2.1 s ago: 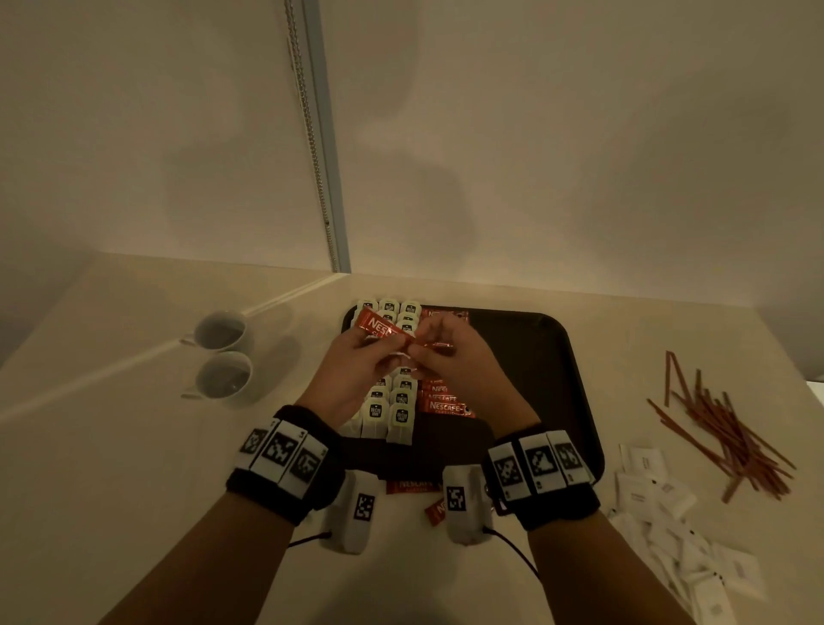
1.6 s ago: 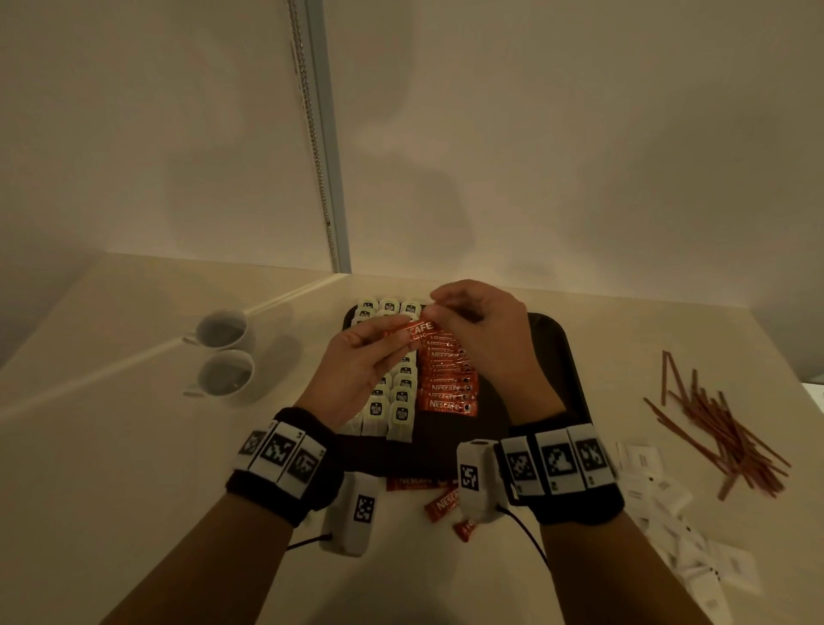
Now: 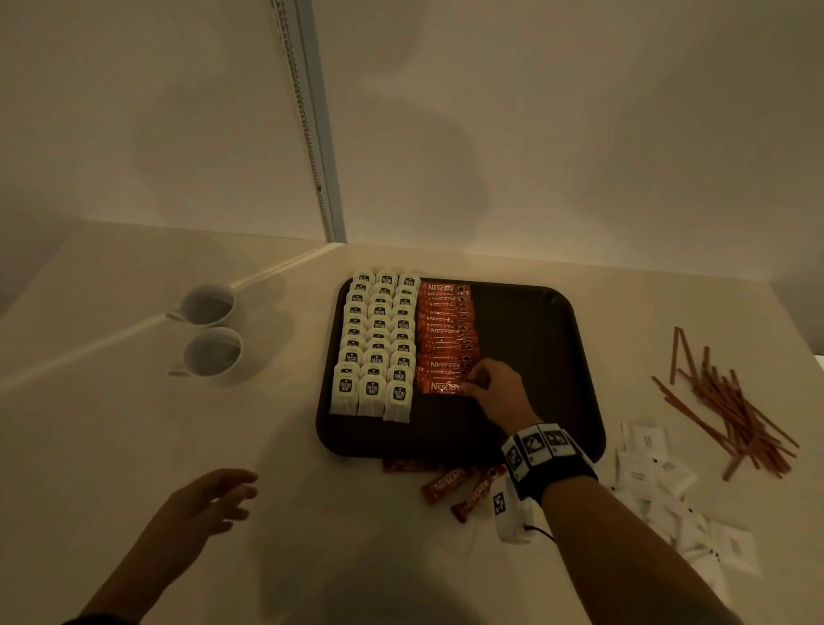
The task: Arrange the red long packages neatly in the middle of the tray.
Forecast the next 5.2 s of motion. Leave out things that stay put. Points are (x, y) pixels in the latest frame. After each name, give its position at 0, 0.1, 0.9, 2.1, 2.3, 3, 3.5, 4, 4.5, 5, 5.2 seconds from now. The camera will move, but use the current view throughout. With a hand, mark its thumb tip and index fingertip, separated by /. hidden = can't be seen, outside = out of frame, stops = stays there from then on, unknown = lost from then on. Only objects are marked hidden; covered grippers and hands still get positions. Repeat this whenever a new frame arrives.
red Nescafe sachet: (476, 496) (476, 496) (470, 502) (470, 406) (445, 364) (437, 326) (431, 299) (446, 310) (446, 328) (437, 296) (440, 296)
red Nescafe sachet: (445, 485) (445, 485) (445, 485) (462, 402) (413, 356) (385, 294) (387, 299) (393, 302) (415, 303) (377, 296) (379, 299)
red Nescafe sachet: (412, 466) (412, 466) (430, 468) (391, 392) (397, 355) (384, 287) (388, 291) (393, 291) (415, 296) (372, 286) (374, 289)
left hand: (242, 489)/(255, 485) (239, 489)/(253, 486) (407, 492)/(425, 468) (413, 403)/(409, 414) (426, 364)/(424, 375) (415, 289)/(419, 299) (427, 310)/(431, 300) (433, 312)/(428, 305) (452, 319)/(446, 312) (411, 297)/(415, 288) (410, 295)/(412, 298)
right hand: (463, 386)/(471, 380) (462, 385)/(471, 378) (456, 524)/(457, 472) (458, 416)/(456, 402) (422, 358)/(431, 351) (438, 324)/(439, 311) (454, 306)/(442, 288) (472, 300)/(476, 293) (445, 299)/(455, 286) (467, 291)/(464, 279) (475, 285)/(469, 276)

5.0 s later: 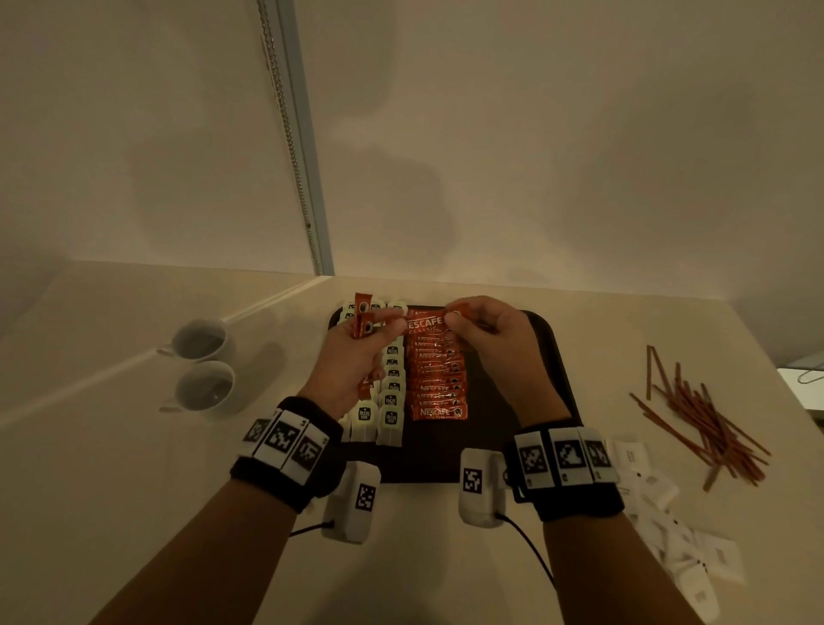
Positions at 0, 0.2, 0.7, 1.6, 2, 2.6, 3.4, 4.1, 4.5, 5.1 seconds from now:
red Nescafe sachet: (424, 322) (426, 322) (433, 349) (437, 418) (438, 424) (440, 423) (440, 423) (440, 423) hidden hidden
red Nescafe sachet: (367, 325) (370, 327) (361, 335) (384, 365) (397, 355) (434, 336) (421, 335) (452, 431) (439, 424) (434, 427)
red Nescafe sachet: (362, 316) (364, 318) (357, 326) (336, 339) (347, 339) (379, 342) (368, 324) (317, 348) (315, 349) (323, 352)
left hand: (399, 325)/(402, 316) (399, 322)/(400, 325) (385, 324)/(387, 334) (364, 344)/(369, 343) (374, 346)/(376, 349) (404, 351)/(402, 353) (404, 336)/(409, 324) (346, 345)/(354, 354) (347, 348)/(352, 357) (351, 356)/(356, 363)
right hand: (451, 317)/(448, 306) (458, 312)/(452, 303) (462, 345)/(461, 341) (456, 414)/(462, 407) (457, 416)/(467, 407) (419, 342)/(420, 328) (437, 325)/(433, 319) (470, 427)/(466, 421) (456, 423)/(458, 415) (446, 422)/(443, 408)

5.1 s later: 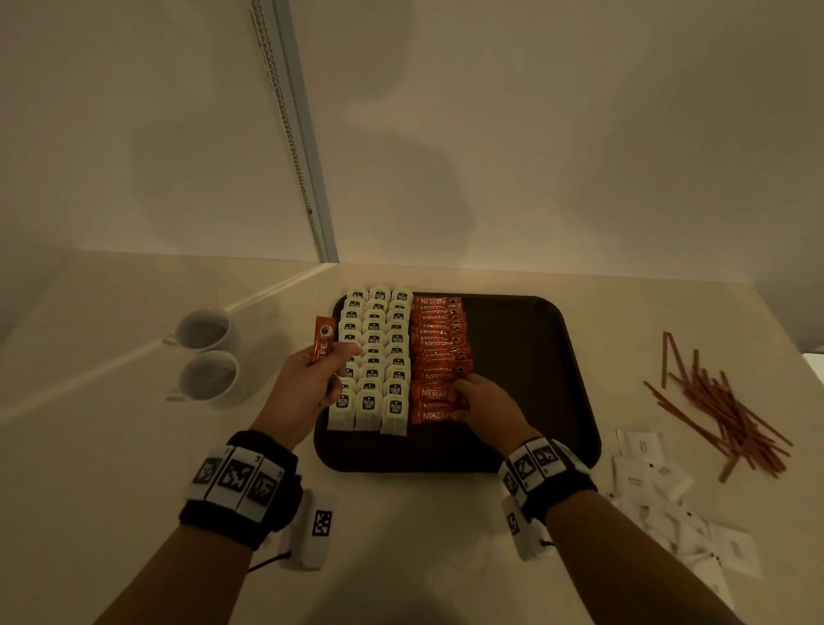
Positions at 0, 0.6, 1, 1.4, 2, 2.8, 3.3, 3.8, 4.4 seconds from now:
red Nescafe sachet: (323, 341) (326, 344) (327, 362) (339, 360) (400, 333) (411, 329) (445, 433) (440, 423) (443, 424)
left hand: (352, 346)/(357, 353) (355, 348)/(360, 355) (329, 356)/(337, 356) (337, 357)/(350, 356) (394, 333)/(395, 337) (405, 326)/(405, 314) (326, 404)/(340, 402) (298, 431)/(310, 423) (435, 438)/(436, 358)
right hand: (451, 412)/(449, 397) (447, 406)/(448, 387) (447, 409)/(449, 383) (442, 412)/(446, 387) (403, 350)/(411, 321) (441, 339)/(437, 331) (471, 431)/(467, 423) (461, 420)/(470, 414) (486, 382)/(485, 359)

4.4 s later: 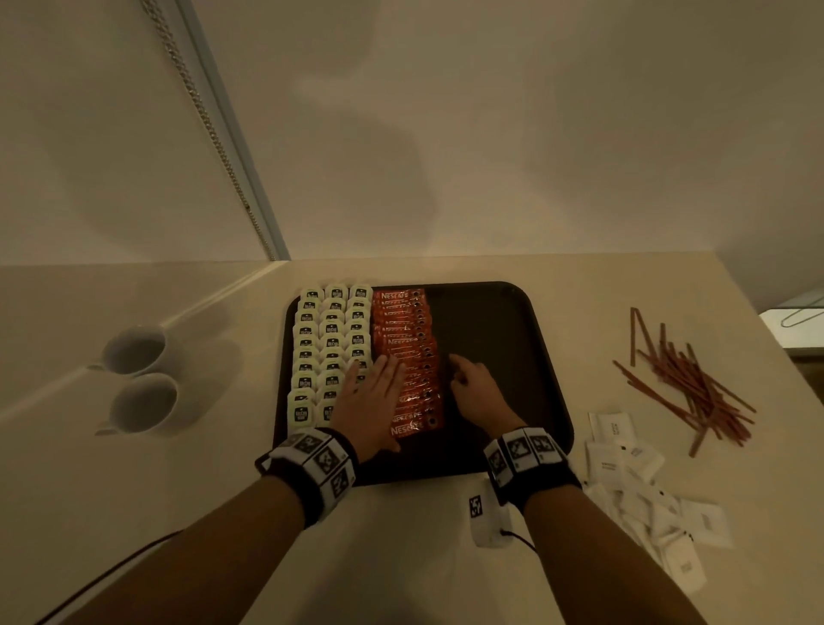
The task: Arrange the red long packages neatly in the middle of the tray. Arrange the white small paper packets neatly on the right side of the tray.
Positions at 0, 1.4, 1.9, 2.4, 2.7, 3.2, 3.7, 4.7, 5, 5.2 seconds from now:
pile of white paper packets: (641, 494) hidden hidden hidden (425, 554) (402, 542) (397, 538) (406, 530) stops

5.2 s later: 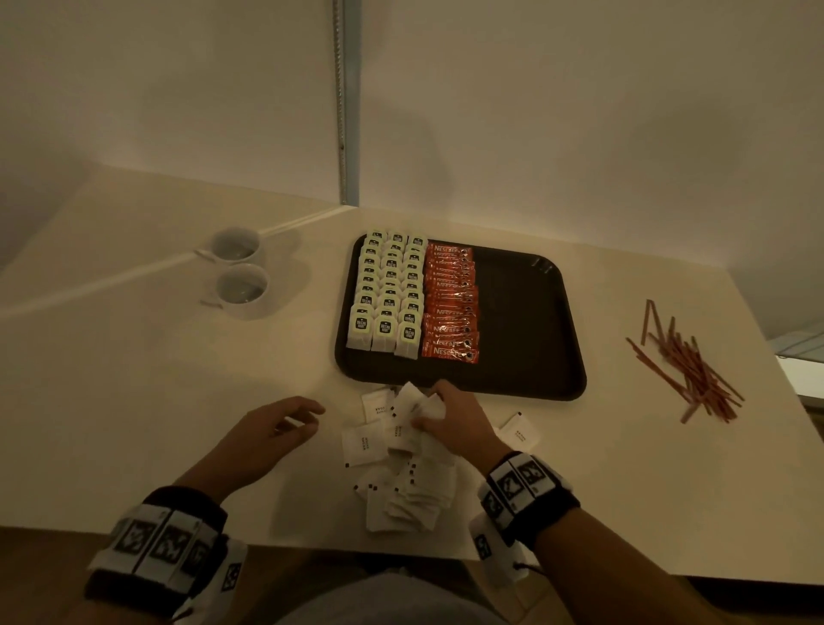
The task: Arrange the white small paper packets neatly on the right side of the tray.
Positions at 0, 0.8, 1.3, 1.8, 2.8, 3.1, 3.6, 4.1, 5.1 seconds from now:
white sugar packet: hidden hidden (469, 213) (473, 245) (488, 256) (489, 254) hidden hidden (489, 255)
white sugar packet: hidden hidden hidden hidden (434, 216) (447, 202) (471, 209) (498, 211) (515, 251)
left hand: (314, 426)/(327, 416) (449, 227)/(461, 197) (467, 208)/(467, 178) (468, 217)/(467, 192) (420, 226)/(417, 216) (431, 221)/(430, 212) (458, 226)/(450, 212) (436, 218)/(447, 215) (424, 220)/(435, 211)
right hand: (410, 419)/(424, 397) (463, 206)/(461, 205) (485, 208)/(497, 182) (486, 240)/(485, 231) (501, 258)/(509, 256) (500, 247)/(512, 249) (469, 213)/(467, 205) (503, 228)/(503, 225) (522, 250)/(531, 252)

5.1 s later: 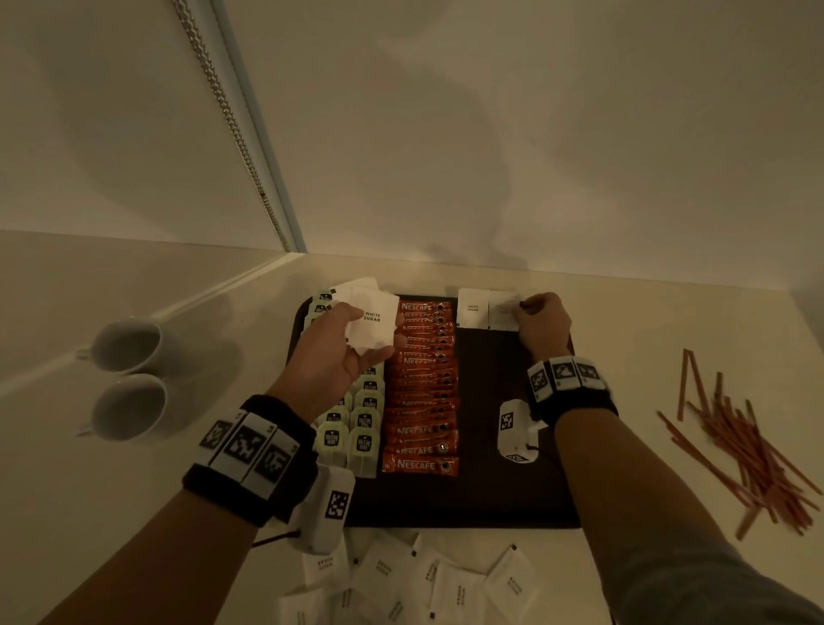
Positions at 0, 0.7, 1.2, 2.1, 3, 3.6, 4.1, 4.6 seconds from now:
white sugar packet: (372, 318) (459, 303) (475, 320) hidden (471, 315) stops
white sugar packet: hidden (365, 324) (365, 327) (396, 325) (514, 319) (504, 317) stops
white sugar packet: hidden hidden hidden (360, 319) (358, 322) (376, 329) (391, 333) (489, 330)
left hand: (363, 308)/(379, 294) (361, 313)/(381, 305) (357, 317)/(373, 307) (385, 313)/(385, 306) (354, 311)/(362, 298) (372, 330)/(371, 316) (383, 313)/(375, 304) (316, 415)/(331, 409)
right hand: (515, 303)/(527, 302) (461, 313)/(464, 305) (486, 326)/(492, 320) (394, 300)/(386, 283) (526, 323)/(526, 320) (507, 307)/(523, 307) (401, 334)/(398, 331) (500, 335)/(501, 328)

